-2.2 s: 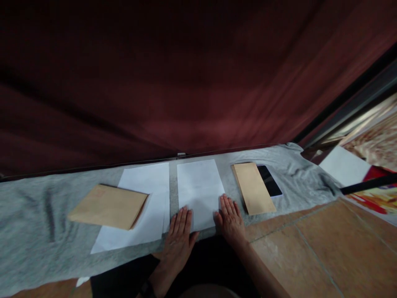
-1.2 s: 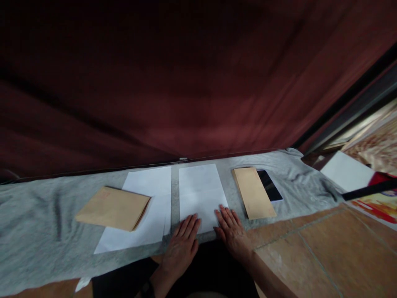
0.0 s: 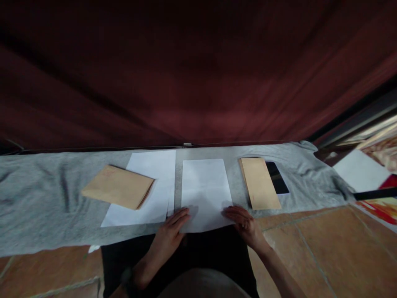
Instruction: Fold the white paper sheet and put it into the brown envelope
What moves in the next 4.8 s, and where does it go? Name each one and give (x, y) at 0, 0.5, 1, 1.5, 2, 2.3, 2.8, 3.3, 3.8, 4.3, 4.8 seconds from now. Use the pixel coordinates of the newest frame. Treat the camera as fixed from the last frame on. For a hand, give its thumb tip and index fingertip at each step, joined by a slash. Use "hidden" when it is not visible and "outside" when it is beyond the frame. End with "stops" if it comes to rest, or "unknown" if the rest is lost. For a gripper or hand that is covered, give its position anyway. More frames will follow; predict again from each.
white paper sheet: (205, 194) (206, 193) (206, 183) (206, 180) (206, 178) stops
left hand: (177, 228)/(192, 217) (179, 219)/(189, 214) (184, 197)/(185, 199) (185, 188)/(183, 192) (186, 181)/(183, 186) (186, 177)/(183, 181) (187, 175)/(183, 179) (188, 174)/(183, 177) (187, 173)/(182, 175) (208, 181)/(207, 169) (206, 181)/(206, 168)
right hand: (234, 222)/(224, 215) (233, 214)/(226, 210) (230, 195)/(230, 201) (227, 186)/(230, 191) (227, 180)/(230, 187) (226, 176)/(230, 182) (226, 174)/(231, 176) (205, 179)/(208, 168) (203, 181)/(206, 169) (212, 176)/(211, 166) (204, 175)/(203, 166)

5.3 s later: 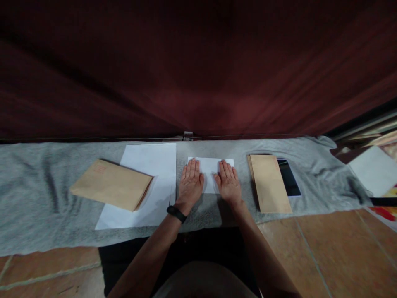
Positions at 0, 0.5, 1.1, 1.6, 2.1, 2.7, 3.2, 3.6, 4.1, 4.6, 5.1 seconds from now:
left hand: (201, 176)/(198, 162) (208, 178)/(207, 164) (210, 180)/(210, 166) (198, 177)/(195, 163) (210, 178)/(212, 164) (201, 175)/(198, 162) (201, 176)/(197, 162) (201, 176)/(198, 162) (214, 179)/(213, 166) (206, 175)/(201, 162) (195, 183)/(191, 170)
right hand: (216, 176)/(220, 163) (223, 176)/(227, 164) (211, 176)/(213, 164) (222, 179)/(228, 166) (208, 175)/(210, 163) (219, 176)/(224, 164) (208, 179)/(210, 166) (213, 178)/(215, 166) (220, 179)/(223, 166) (220, 178)/(223, 165) unknown

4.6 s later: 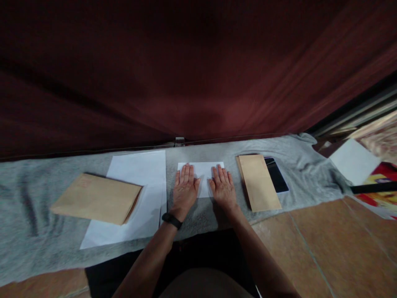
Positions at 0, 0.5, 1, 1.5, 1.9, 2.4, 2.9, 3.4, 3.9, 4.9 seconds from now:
white paper sheet: (202, 180) (201, 179) (200, 179) (200, 179) (216, 169) (208, 186) (202, 189) stops
left hand: (197, 180)/(192, 167) (186, 189)/(181, 176) (183, 185)/(177, 179) (184, 184)/(182, 190) (177, 180)/(183, 177) (189, 190)/(179, 174) (180, 189)/(174, 172) (208, 191)/(205, 175) (202, 189)/(194, 175) (210, 190)/(207, 176)

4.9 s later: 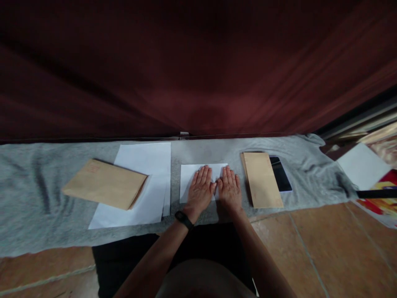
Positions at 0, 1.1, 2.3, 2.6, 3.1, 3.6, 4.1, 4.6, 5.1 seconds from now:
left hand: (213, 184)/(211, 170) (200, 184)/(200, 169) (202, 188)/(196, 173) (201, 188)/(197, 173) (206, 191)/(206, 176) (215, 188)/(214, 174) (211, 175)/(212, 163) (205, 190)/(206, 175) (193, 194)/(190, 177)
right hand: (220, 182)/(223, 170) (204, 184)/(204, 172) (221, 186)/(224, 172) (206, 192)/(204, 179) (214, 192)/(212, 178) (215, 193)/(213, 178) (213, 191)/(213, 178) (213, 191)/(214, 177) (220, 192)/(226, 178)

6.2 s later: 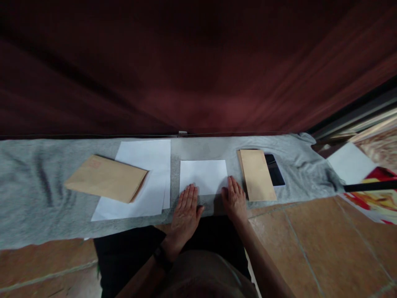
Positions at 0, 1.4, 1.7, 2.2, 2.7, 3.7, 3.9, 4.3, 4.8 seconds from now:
white paper sheet: (203, 177) (200, 185) (201, 187) stops
right hand: (225, 190)/(228, 177) (211, 195)/(205, 189) (214, 194)/(208, 186) (215, 191)/(209, 182) (205, 199)/(201, 184) (220, 188)/(223, 175) (211, 185)/(212, 172) (207, 184)/(208, 171) (216, 186)/(221, 172)

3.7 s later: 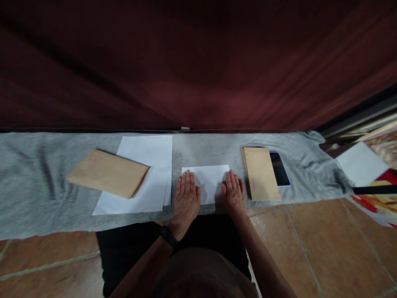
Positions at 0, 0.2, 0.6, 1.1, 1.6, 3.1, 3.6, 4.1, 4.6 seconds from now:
left hand: (199, 189)/(195, 174) (207, 187)/(208, 171) (205, 185)/(205, 170) (197, 188)/(193, 173) (197, 207)/(193, 189) (186, 213)/(207, 199) (191, 204)/(197, 202) (192, 185)/(192, 188) (192, 179)/(189, 183)
right hand: (222, 186)/(226, 172) (214, 182)/(214, 169) (209, 182)/(210, 169) (218, 183)/(223, 170) (228, 181)/(233, 175) (218, 211)/(217, 209) (227, 204)/(223, 201) (224, 184)/(224, 187) (223, 180)/(225, 182)

